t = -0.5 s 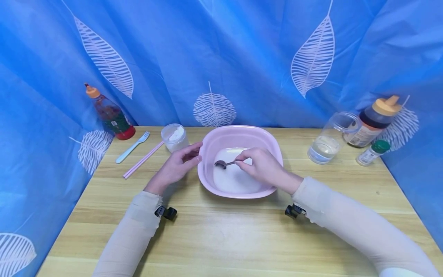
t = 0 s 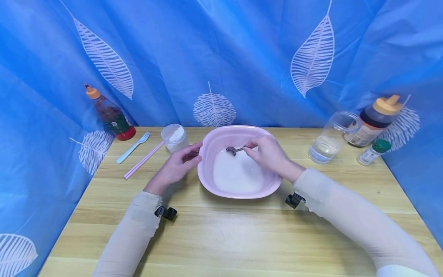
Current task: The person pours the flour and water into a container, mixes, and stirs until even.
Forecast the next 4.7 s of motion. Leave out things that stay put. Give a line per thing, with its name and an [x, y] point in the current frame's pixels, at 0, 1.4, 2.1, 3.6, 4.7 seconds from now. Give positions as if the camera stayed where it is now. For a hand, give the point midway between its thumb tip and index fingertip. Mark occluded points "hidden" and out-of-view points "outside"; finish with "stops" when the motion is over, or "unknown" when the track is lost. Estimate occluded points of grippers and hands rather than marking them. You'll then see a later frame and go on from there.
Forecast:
small dark metal spoon: [239, 150] [242, 181] [234, 163] [258, 173] [258, 182]
right hand: [245, 150] [251, 177] [242, 161] [268, 170] [270, 177]

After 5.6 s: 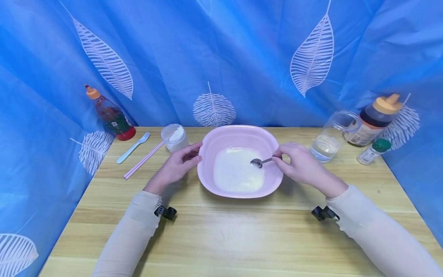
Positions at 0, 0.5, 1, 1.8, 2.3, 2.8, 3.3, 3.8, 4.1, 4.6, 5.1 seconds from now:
small dark metal spoon: [264, 162] [256, 173] [252, 176] [254, 160] [234, 161] [228, 175] [232, 185] [234, 174] [240, 163] [251, 154] [243, 167]
right hand: [275, 161] [267, 172] [264, 175] [263, 161] [242, 163] [237, 175] [242, 184] [245, 173] [251, 164] [259, 155] [253, 168]

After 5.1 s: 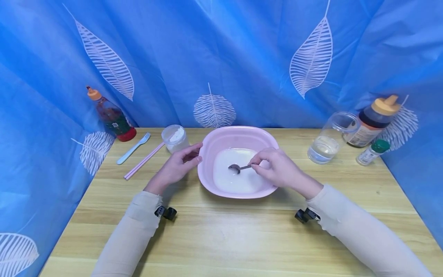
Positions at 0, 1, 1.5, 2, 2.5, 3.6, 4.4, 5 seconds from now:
small dark metal spoon: [243, 168] [235, 165] [240, 170] [243, 171] [252, 162] [253, 169] [255, 164] [254, 155]
right hand: [253, 169] [244, 166] [250, 169] [254, 170] [263, 162] [265, 169] [267, 165] [263, 157]

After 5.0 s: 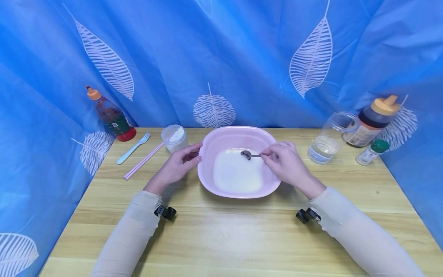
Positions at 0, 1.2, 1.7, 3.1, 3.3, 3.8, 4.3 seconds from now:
small dark metal spoon: [254, 155] [239, 154] [230, 169] [250, 164] [249, 168] [257, 177] [260, 179]
right hand: [263, 157] [245, 157] [241, 169] [263, 162] [264, 165] [271, 171] [274, 173]

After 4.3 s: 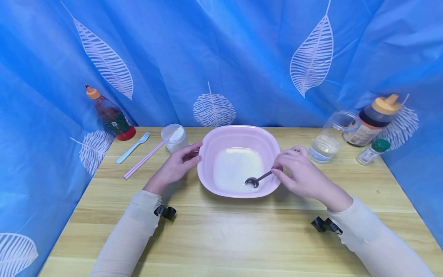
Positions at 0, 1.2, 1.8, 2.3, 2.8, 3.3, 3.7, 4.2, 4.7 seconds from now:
small dark metal spoon: [260, 178] [264, 154] [248, 170] [248, 156] [249, 156] [243, 175] [245, 173] [255, 157] [240, 173]
right hand: [274, 173] [273, 156] [260, 168] [258, 156] [258, 158] [255, 173] [257, 170] [267, 158] [255, 167]

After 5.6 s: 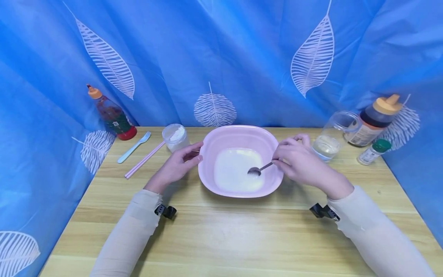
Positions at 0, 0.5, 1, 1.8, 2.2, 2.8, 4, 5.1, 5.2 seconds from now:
small dark metal spoon: [262, 168] [241, 168] [258, 167] [254, 162] [241, 175] [251, 156] [252, 152] [251, 153] [256, 154]
right hand: [273, 164] [255, 163] [270, 163] [267, 161] [255, 169] [263, 156] [263, 152] [263, 153] [269, 153]

